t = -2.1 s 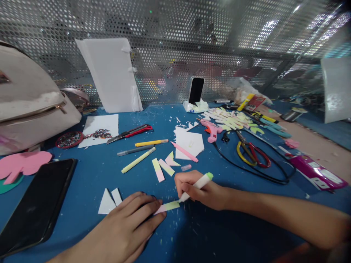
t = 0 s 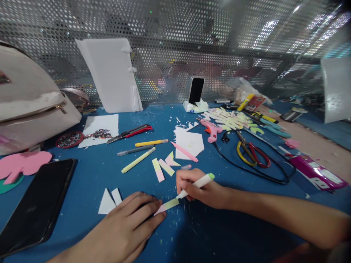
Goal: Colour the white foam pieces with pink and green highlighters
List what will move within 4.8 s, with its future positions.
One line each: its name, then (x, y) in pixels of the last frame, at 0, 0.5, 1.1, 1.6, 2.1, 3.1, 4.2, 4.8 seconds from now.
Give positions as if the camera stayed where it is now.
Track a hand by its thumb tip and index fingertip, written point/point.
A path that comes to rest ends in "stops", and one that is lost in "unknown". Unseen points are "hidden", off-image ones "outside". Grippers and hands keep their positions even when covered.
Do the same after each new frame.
white highlighter with green end: (196, 186) (197, 185) (196, 184) (195, 186) (196, 188) (195, 195) stops
right hand: (180, 186)/(184, 197) (181, 183)/(185, 198) (180, 182)/(185, 197) (180, 187)/(183, 197) (180, 193)/(182, 199) (179, 202)/(180, 204) stops

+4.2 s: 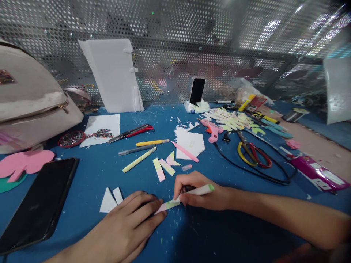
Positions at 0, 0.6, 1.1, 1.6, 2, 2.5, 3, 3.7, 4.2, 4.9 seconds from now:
white highlighter with green end: (194, 193) (195, 195) (196, 194) (194, 190) (197, 193) (197, 188) (197, 191) (197, 195) (197, 196) (204, 182)
pink and green foam strip: (168, 205) (168, 206) (169, 207) (169, 207) (169, 207) (168, 206) (169, 210) (171, 208) (171, 208) (164, 198)
left hand: (149, 225)/(169, 215) (149, 225)/(169, 214) (148, 224)/(166, 214) (149, 225)/(168, 215) (147, 225)/(168, 215) (146, 224)/(170, 216) (142, 222)/(167, 216) (141, 222)/(166, 216) (141, 222)/(168, 214) (144, 222)/(163, 213)
right hand: (179, 202)/(179, 203) (180, 202)/(182, 204) (180, 201)/(184, 203) (182, 190)/(184, 201) (184, 189)/(189, 204) (185, 178)/(188, 197) (185, 188)/(187, 202) (183, 196)/(185, 205) (181, 198)/(185, 206) (196, 174)/(190, 187)

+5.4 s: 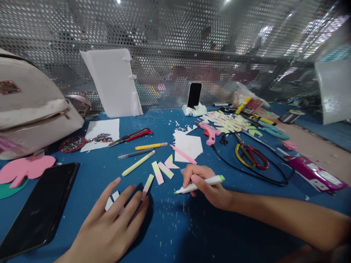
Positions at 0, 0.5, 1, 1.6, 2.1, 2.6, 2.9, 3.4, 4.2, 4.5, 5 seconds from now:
white highlighter with green end: (200, 184) (199, 185) (197, 185) (197, 188) (198, 190) (197, 139) (197, 141) (199, 150) (200, 153) stops
pink and green foam strip: (148, 186) (145, 184) (149, 179) stops
white foam strip: (116, 197) (116, 197) (116, 197) (130, 206) (144, 215) (147, 221) (146, 224) (153, 222) (151, 245) (160, 248) (173, 223)
left hand: (141, 215)/(148, 200) (144, 211)/(154, 196) (144, 217)/(158, 204) (125, 206)/(140, 182) (157, 229)/(160, 200) (146, 248)/(148, 236) outside/(152, 250) (142, 226)/(159, 215) (149, 233)/(150, 232) (153, 237)/(164, 238) outside/(171, 254)
right hand: (190, 176)/(186, 190) (188, 177)/(185, 190) (188, 177)/(185, 191) (184, 178)/(184, 191) (181, 180)/(179, 184) (201, 143)/(195, 148) (200, 143)/(196, 149) (199, 147)/(195, 154) (195, 169)/(186, 173) (163, 248)/(170, 230) (170, 200)/(172, 195)

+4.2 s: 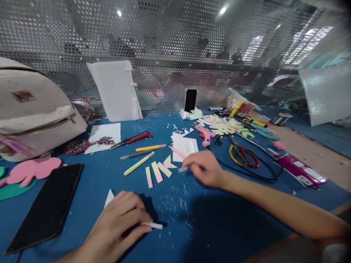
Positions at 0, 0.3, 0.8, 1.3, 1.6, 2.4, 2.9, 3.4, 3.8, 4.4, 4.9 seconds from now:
white foam strip: (152, 225) (159, 226) (170, 207) (171, 205) (171, 204) (176, 213) stops
left hand: (150, 222)/(151, 223) (153, 226)/(163, 226) (155, 249)/(169, 240) (158, 250)/(168, 236) (152, 248)/(165, 235) (148, 234)/(168, 222) (151, 237)/(171, 225) (153, 239)/(171, 227) (155, 241)/(170, 231) (150, 234)/(167, 225) (149, 231)/(166, 224)
right hand: (191, 166)/(182, 170) (162, 236)/(169, 223) (169, 195)/(170, 192) (184, 223)/(189, 219) (185, 236)/(187, 233) (186, 234)/(187, 225) (181, 251)/(194, 233) (182, 206)/(184, 209) (180, 220)/(183, 209) (185, 154)/(177, 153) (182, 155)/(182, 156)

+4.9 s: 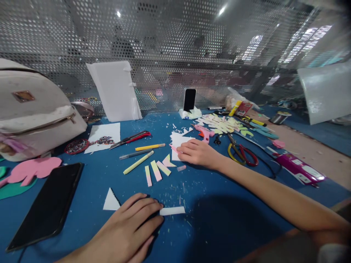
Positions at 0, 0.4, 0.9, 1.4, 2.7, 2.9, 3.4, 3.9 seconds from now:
white foam strip: (172, 211) (172, 209) (170, 205) (170, 204) (171, 204) (172, 206) (171, 206) (162, 194)
pink highlighter: (177, 151) (180, 154) (181, 155) (181, 154) (181, 154) (180, 154) (179, 152) (180, 144)
left hand: (149, 228)/(165, 221) (148, 227)/(166, 218) (148, 225)/(166, 220) (149, 224)/(166, 219) (148, 225)/(166, 219) (146, 224)/(166, 219) (147, 225)/(169, 219) (145, 216)/(161, 208)
right hand: (181, 154)/(182, 155) (182, 155)/(183, 157) (183, 156)/(180, 157) (188, 195)/(179, 201) (186, 181)/(175, 184) (182, 158)/(175, 152) (183, 155)/(176, 148) (187, 154)/(177, 154)

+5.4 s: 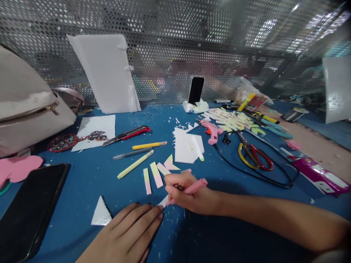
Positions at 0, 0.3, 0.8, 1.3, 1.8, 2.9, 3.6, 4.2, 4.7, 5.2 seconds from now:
right hand: (165, 189)/(181, 196) (165, 186)/(178, 193) (166, 190)/(178, 194) (165, 189)/(178, 194) (165, 187)/(179, 194) (166, 187)/(177, 196) (164, 190)/(176, 196) (164, 189)/(175, 199) stops

